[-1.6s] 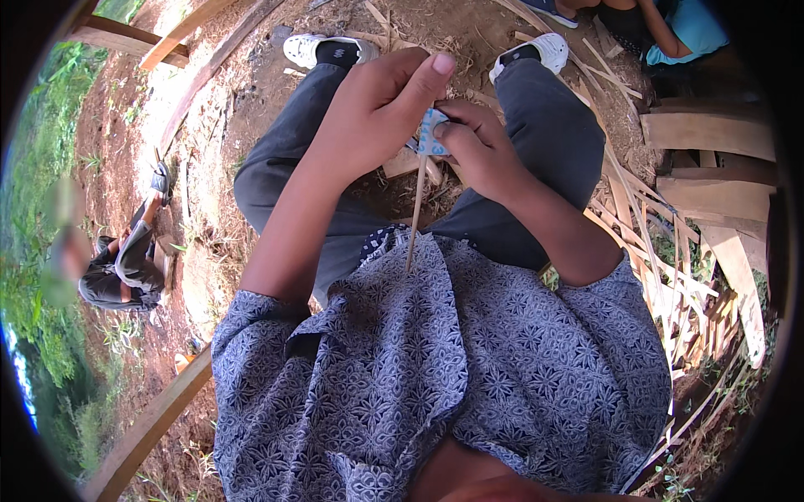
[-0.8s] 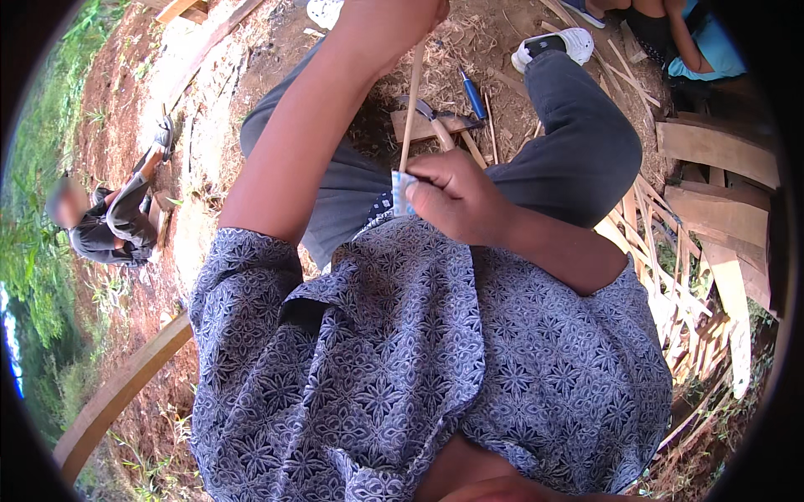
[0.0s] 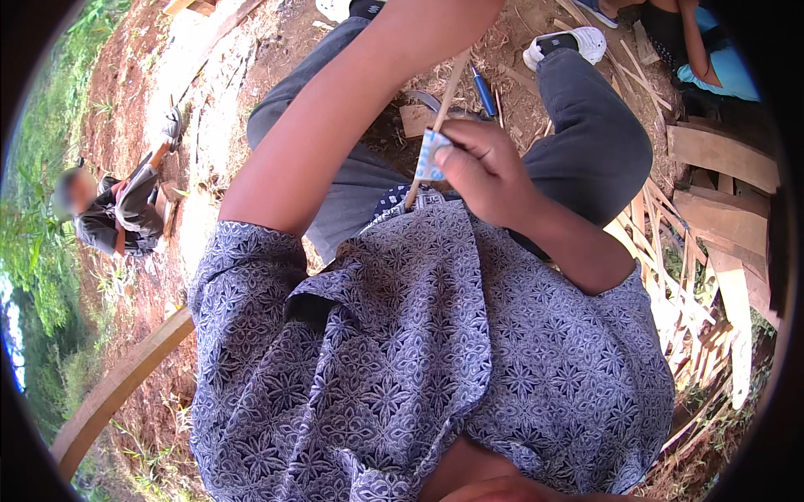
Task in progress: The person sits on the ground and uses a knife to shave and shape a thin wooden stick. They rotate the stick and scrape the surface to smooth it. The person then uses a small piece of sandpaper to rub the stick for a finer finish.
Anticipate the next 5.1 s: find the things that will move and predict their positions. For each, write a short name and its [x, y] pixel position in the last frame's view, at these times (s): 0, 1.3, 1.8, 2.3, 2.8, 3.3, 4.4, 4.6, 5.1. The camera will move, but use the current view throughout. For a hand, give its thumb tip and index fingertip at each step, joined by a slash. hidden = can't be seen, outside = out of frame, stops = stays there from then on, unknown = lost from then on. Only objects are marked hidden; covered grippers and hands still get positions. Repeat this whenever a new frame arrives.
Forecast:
thin wooden stick: [441, 115] [432, 93] [425, 100] [410, 74] [416, 82] [419, 83] [431, 110] [449, 105] [444, 122]
small blue-and-white sandpaper piece: [432, 156] [445, 97] [440, 111] [418, 144] [421, 146] [427, 130] [449, 101] [467, 88] [458, 96]
left hand: outside [449, 24]/[449, 53] [443, 36]/[457, 54] [424, 14]/[435, 35] [431, 22]/[444, 43] [434, 21]/[446, 44] [454, 40]/[480, 51] [454, 43]/[483, 57] [446, 48]/[470, 56]
right hand: [451, 132]/[438, 144] [441, 107]/[448, 121] [438, 113]/[445, 125] [428, 131]/[437, 140] [434, 130]/[446, 139] [438, 117]/[444, 129] [449, 95]/[449, 111] [458, 85]/[459, 103] [448, 102]/[450, 114]

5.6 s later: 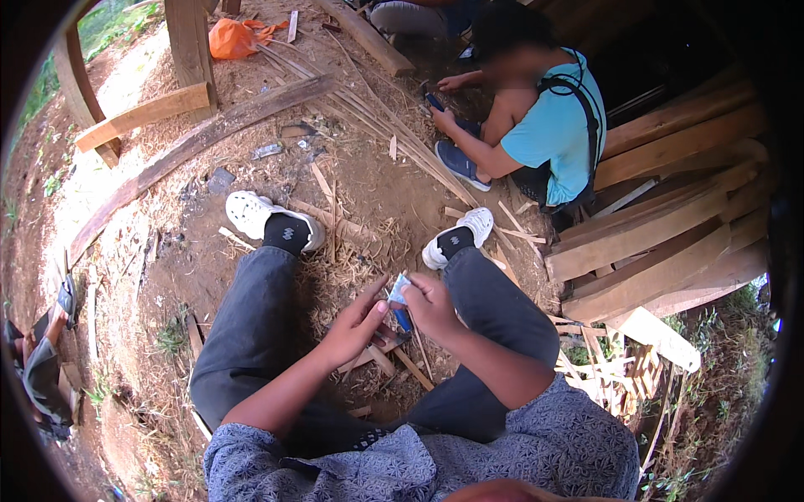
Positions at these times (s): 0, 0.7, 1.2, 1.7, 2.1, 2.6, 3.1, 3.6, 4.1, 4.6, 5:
thin wooden stick: [387, 302] [416, 278] [418, 273] [425, 264] [429, 257] [414, 260] [421, 260] [416, 263] [420, 263] [420, 263] [425, 257]
small blue-and-white sandpaper piece: [400, 290] [453, 251] [451, 254] [471, 234] [474, 222] [451, 232] [470, 220] [439, 245] [448, 239] [448, 240] [415, 279]
left hand: [387, 305]/[391, 286] [374, 308]/[377, 330] [370, 304]/[377, 322] [367, 301]/[384, 313] [372, 306]/[363, 325] [367, 304]/[357, 326] [365, 303]/[352, 331] [368, 304]/[354, 332] [372, 306]/[359, 335] [369, 304]/[355, 335] [376, 306]/[363, 337]
right hand: [406, 287]/[402, 294] [454, 249]/[447, 256] [453, 242]/[443, 256] [467, 232]/[462, 238] [473, 217]/[467, 227] [450, 231]/[443, 238] [469, 217]/[458, 224] [448, 233]/[440, 245] [447, 237]/[440, 249] [449, 234]/[440, 246] [426, 263]/[419, 275]

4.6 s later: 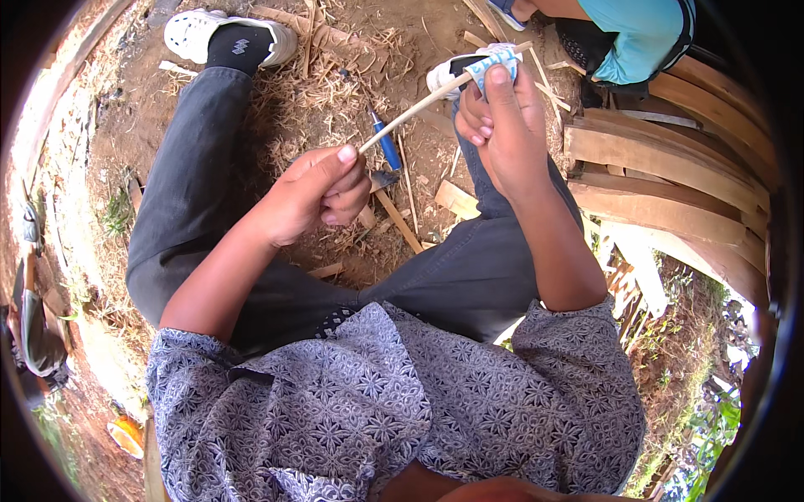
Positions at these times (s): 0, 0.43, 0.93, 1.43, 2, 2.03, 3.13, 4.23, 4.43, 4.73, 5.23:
small blue-and-white sandpaper piece: [494, 69] [429, 113] [481, 77] [400, 143] [472, 96] [467, 101] [520, 78] [517, 65] [486, 75] [536, 60] [502, 71]
left hand: [352, 144]/[327, 191] [363, 148]/[339, 194] [367, 152]/[353, 192] [366, 158]/[370, 152] [366, 151]/[357, 156] [367, 153]/[358, 158] [373, 155]/[369, 184] [375, 155]/[370, 184] [377, 154]/[377, 173] [374, 155]/[377, 161] [376, 154]/[380, 158]
right hand: [499, 61]/[477, 75] [453, 94]/[436, 107] [477, 78]/[460, 85] [400, 145]/[386, 124] [452, 87]/[439, 84] [443, 95]/[430, 92] [476, 84]/[461, 79] [468, 81]/[452, 76] [462, 89]/[445, 83] [494, 63]/[481, 57] [497, 58]/[487, 52]

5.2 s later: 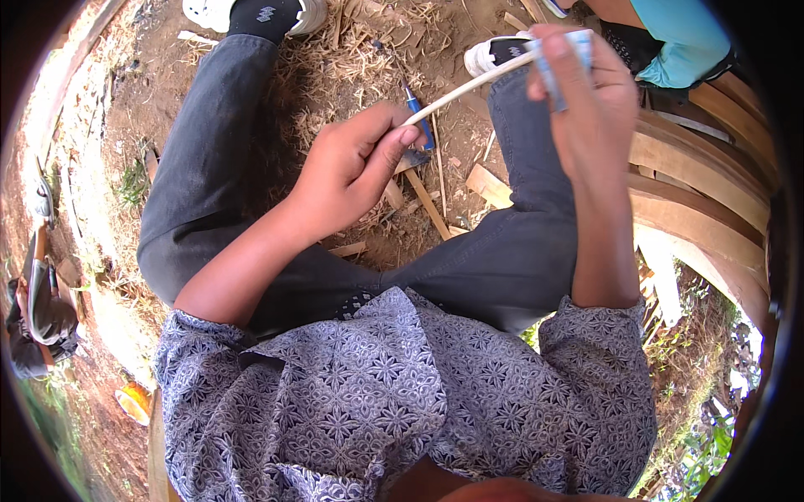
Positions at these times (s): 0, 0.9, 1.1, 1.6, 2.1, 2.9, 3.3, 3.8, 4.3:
thin wooden stick: [495, 73] [505, 79] [504, 72] [495, 73] [525, 99] [530, 107] [506, 83] [525, 82] [513, 76]
small blue-and-white sandpaper piece: [560, 60] [549, 79] [586, 56] [534, 71] [473, 118] [467, 133] [516, 96] [527, 95] [613, 72]
left hand: [413, 136]/[417, 140] [418, 136]/[420, 144] [414, 138]/[416, 145] [412, 135]/[413, 137] [407, 125]/[416, 115] [406, 130]/[410, 122] [412, 130]/[414, 127] [413, 135]/[409, 145] [408, 132]/[403, 148]
right hand: [557, 46]/[544, 37] [508, 80]/[490, 70] [540, 57]/[522, 49] [544, 52]/[527, 53] [488, 78]/[478, 72] [498, 76]/[489, 71] [492, 87]/[480, 85] [517, 88]/[500, 78] [563, 48]/[542, 45]

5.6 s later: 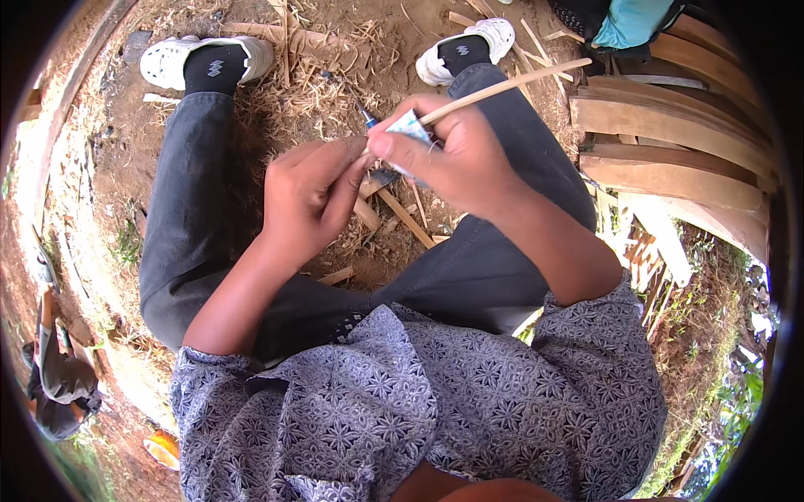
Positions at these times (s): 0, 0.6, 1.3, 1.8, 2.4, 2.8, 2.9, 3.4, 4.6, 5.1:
thin wooden stick: [477, 97] [434, 82] [406, 106] [446, 256] [649, 158] [637, 116] [639, 115] [643, 178] [664, 182] [637, 193]
small blue-and-white sandpaper piece: [407, 136] [534, 50] [563, 104] [521, 85] [641, 127] [683, 136] [689, 134] [672, 137] [693, 146] [673, 120]
left hand: [352, 159]/[357, 148] [333, 155]/[336, 147] [282, 173]/[290, 154] [566, 127]/[513, 81] [633, 216]/[605, 183] [600, 177]/[597, 156] [602, 174]/[599, 155] [605, 227]/[639, 189] [582, 332]/[566, 324] [566, 325]/[522, 331]
right hand: [404, 94]/[403, 99] [524, 25]/[495, 28] [551, 93]/[528, 73] [505, 87]/[480, 49] [663, 117]/[659, 68] [700, 148]/[692, 89] [700, 148]/[692, 95] [689, 150]/[656, 108] [712, 140]/[697, 126] [700, 117]/[667, 99]

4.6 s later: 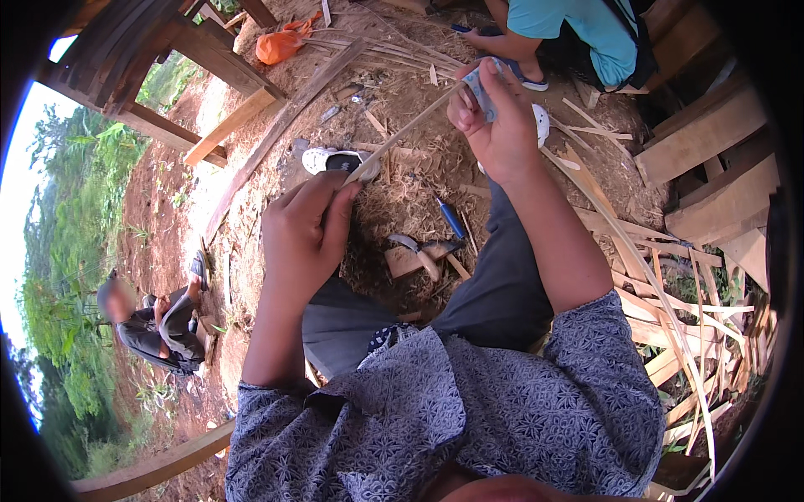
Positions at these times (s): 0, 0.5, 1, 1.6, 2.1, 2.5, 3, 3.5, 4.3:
thin wooden stick: [412, 124] [430, 142] [415, 149] [401, 144] [412, 162] [404, 136] [424, 168] [421, 165] [416, 176]
small blue-and-white sandpaper piece: [481, 84] [478, 86] [455, 99] [406, 152] [427, 114] [406, 154] [436, 123] [430, 124] [417, 126]
left hand: [349, 190]/[346, 189] [375, 210]/[374, 229] [375, 215]/[379, 240] [380, 212]/[379, 228] [393, 217]/[391, 234] [385, 211]/[392, 245] [396, 224]/[404, 259] [399, 222]/[409, 255] [406, 240]/[416, 271]
right hand: [493, 63]/[460, 75] [488, 62]/[465, 80] [462, 73]/[446, 94] [403, 121]/[408, 144] [423, 98]/[423, 125] [413, 108]/[410, 132] [434, 95]/[428, 121] [418, 109]/[417, 135] [404, 115]/[409, 141]

